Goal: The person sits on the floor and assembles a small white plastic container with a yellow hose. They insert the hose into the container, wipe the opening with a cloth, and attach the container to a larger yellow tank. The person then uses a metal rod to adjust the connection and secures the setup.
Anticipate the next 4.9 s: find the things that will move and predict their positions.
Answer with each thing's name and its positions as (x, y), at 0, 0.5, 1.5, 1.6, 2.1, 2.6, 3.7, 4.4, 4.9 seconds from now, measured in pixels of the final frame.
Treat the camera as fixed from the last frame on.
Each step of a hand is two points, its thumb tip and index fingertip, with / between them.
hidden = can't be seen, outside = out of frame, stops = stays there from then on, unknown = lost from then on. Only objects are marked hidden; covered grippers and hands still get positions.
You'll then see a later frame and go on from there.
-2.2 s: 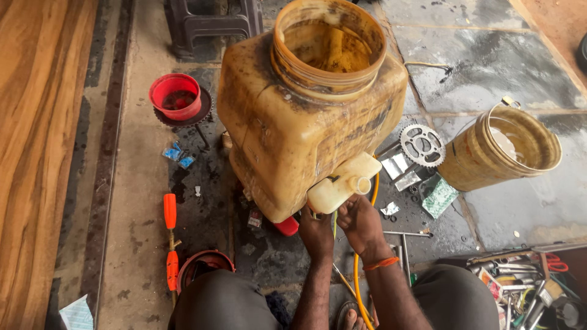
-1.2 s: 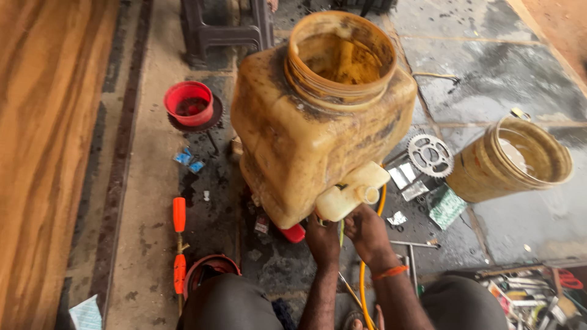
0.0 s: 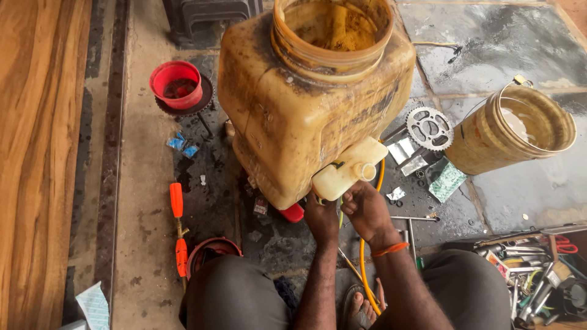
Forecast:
right hand: (353, 186)/(352, 189) (354, 184)/(348, 191) (356, 186)/(346, 180) (350, 186)/(344, 184) (351, 186)/(348, 189) (348, 192)/(341, 183) (347, 189)/(340, 180) (342, 186)/(338, 183) (340, 187)/(334, 180)

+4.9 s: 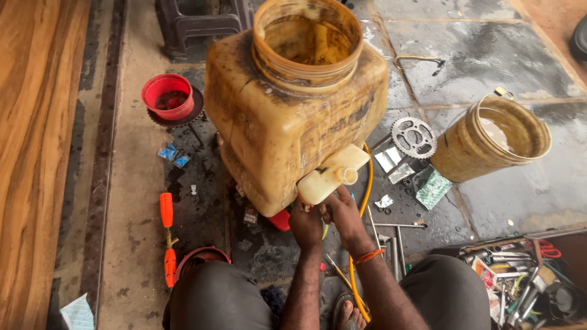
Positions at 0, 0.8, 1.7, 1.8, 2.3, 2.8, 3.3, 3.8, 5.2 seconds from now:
long metal T-handle wrench: (374, 231) (374, 231) (374, 231) (374, 231) (374, 231) (374, 231) (374, 231) (374, 231) (429, 279)
thin yellow-green fuel hose: (326, 230) (326, 233) (325, 232) (325, 228) (327, 231) (326, 230) (327, 233) (326, 234) (335, 245)
left hand: (320, 198)/(307, 187) (316, 200)/(307, 191) (318, 200)/(314, 193) (322, 199)/(309, 188) (318, 200)/(316, 192) (319, 200)/(309, 188) (319, 199)/(310, 187) (325, 198)/(309, 194) (329, 200)/(319, 197)
right hand: (323, 193)/(318, 186) (324, 196)/(318, 187) (321, 198)/(319, 187) (327, 200)/(323, 186) (328, 198)/(325, 186) (326, 199)/(324, 185) (335, 202)/(329, 188) (467, 212)/(461, 207) (471, 286)/(435, 290)

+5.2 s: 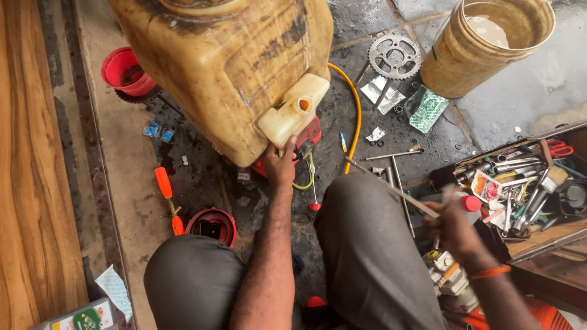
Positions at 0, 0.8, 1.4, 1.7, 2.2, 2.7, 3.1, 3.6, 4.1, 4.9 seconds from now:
long metal T-handle wrench: (399, 192) (386, 193) (362, 175) (357, 172) (338, 168) (343, 169) (343, 172) (342, 170) (333, 171) (325, 170)
thin yellow-green fuel hose: (310, 181) (326, 181) (332, 177) (335, 174) (328, 173) (323, 174) (321, 175) (318, 174) hidden hidden
right hand: (453, 194)/(420, 205) (416, 227)/(415, 212) (397, 214)/(396, 201) (393, 207)/(394, 194) (392, 201)/(387, 197) (401, 226)/(409, 197) (413, 202)/(418, 188) (412, 210)/(410, 199) (406, 226)/(405, 200) (388, 216)/(396, 189)

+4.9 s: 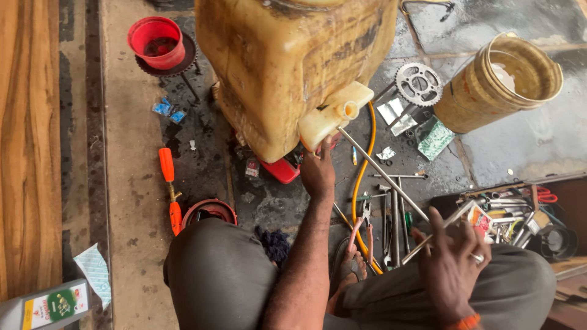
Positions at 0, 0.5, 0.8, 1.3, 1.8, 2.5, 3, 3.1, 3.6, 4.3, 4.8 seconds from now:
long metal T-handle wrench: (387, 178) (380, 171) (387, 177) (383, 180) (404, 178) (400, 181) (402, 187) (415, 190) (404, 189) (378, 212) (378, 212)
red screw cap with white tether: (325, 215) (325, 215) (325, 215) (325, 215) (325, 215) (325, 215) (325, 215) (325, 215) (325, 215) (318, 213) (301, 209)
thin yellow-green fuel hose: hidden hidden hidden hidden hidden hidden hidden hidden (325, 202) (266, 179) (265, 183)
left hand: (329, 137)/(317, 146) (329, 137)/(315, 148) (329, 139)/(315, 150) (330, 138)/(318, 151) (331, 137)/(317, 149) (331, 137)/(319, 151) (329, 140)/(316, 149) (326, 140)/(312, 146) (312, 154)/(309, 154) (268, 185)/(264, 193) (269, 189)/(270, 201)
right hand: (423, 233)/(440, 207) (417, 215)/(407, 219) (429, 209)/(418, 211) (419, 210)/(414, 222) (431, 229)/(432, 208) (412, 222)/(408, 222) (434, 235)/(422, 235) (444, 238)/(430, 237) (392, 216)/(395, 213) (311, 184)/(313, 170) (303, 186)/(309, 181)

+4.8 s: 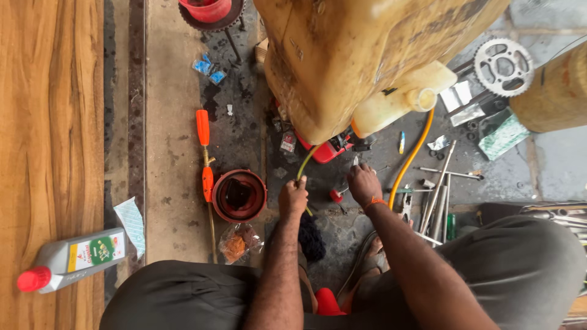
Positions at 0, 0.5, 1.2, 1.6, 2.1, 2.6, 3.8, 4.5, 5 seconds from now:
red screw cap with white tether: (337, 195) (393, 197) (494, 162) (476, 148) (485, 156) (474, 139) (434, 114) (428, 108) (428, 109)
thin yellow-green fuel hose: (304, 165) (310, 165) (315, 168) (311, 166) (315, 166) stops
left hand: (307, 172)/(306, 184) (319, 178)/(317, 179) (327, 183)/(319, 183) (323, 179)/(314, 178) (330, 177)/(323, 177) (336, 175)/(328, 174) (329, 176)/(321, 174) stops
right hand: (344, 173)/(350, 167) (421, 137)/(409, 140) (424, 103)/(446, 99) (422, 103)/(438, 94) (430, 100)/(442, 92) (477, 117)/(459, 110) (427, 126)/(438, 95) (424, 105)/(451, 116) (419, 104)/(444, 102)

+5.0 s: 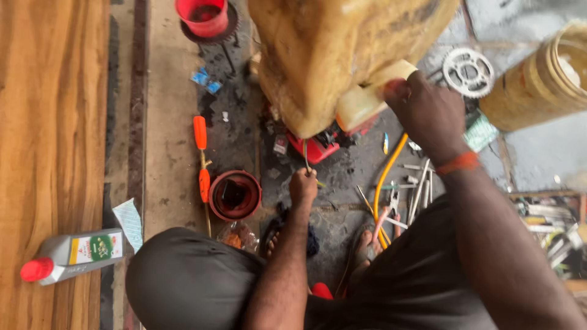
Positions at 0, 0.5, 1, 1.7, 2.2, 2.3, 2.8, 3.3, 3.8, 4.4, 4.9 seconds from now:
small white plastic fuel container: (369, 96) (369, 96) (369, 96) (369, 96) (347, 110) (340, 97) (329, 70) (355, 53) stops
red screw cap with white tether: (394, 90) (395, 91) (393, 89) hidden hidden hidden hidden (371, 27) stops
thin yellow-green fuel hose: (306, 158) (306, 158) (306, 158) (308, 158) (288, 146) (286, 141) (312, 139) (279, 137) (286, 111) (295, 115) (295, 106)
large yellow sprayer tank: (341, 48) (341, 48) (341, 48) (341, 48) (316, 72) (306, 70) (279, 54) (285, 48) stops
left hand: (316, 165)/(312, 168) (317, 164)/(311, 164) (317, 166)/(311, 166) (318, 164)/(313, 164) (283, 148)/(281, 143) (280, 144)/(277, 141) (304, 151)/(307, 151) (275, 135)/(280, 135) (277, 118)/(290, 119) (285, 86)/(291, 84) (282, 87)/(294, 81)
right hand: (388, 88)/(409, 87) (380, 112)/(394, 80) (382, 90)/(406, 89) (390, 73)/(404, 74) (335, 90)/(375, 33) (319, 71)/(358, 24) (304, 68)/(328, 6) (288, 155)/(286, 135) (313, 132)/(302, 116) (298, 109)/(293, 94) (281, 103)/(285, 91)

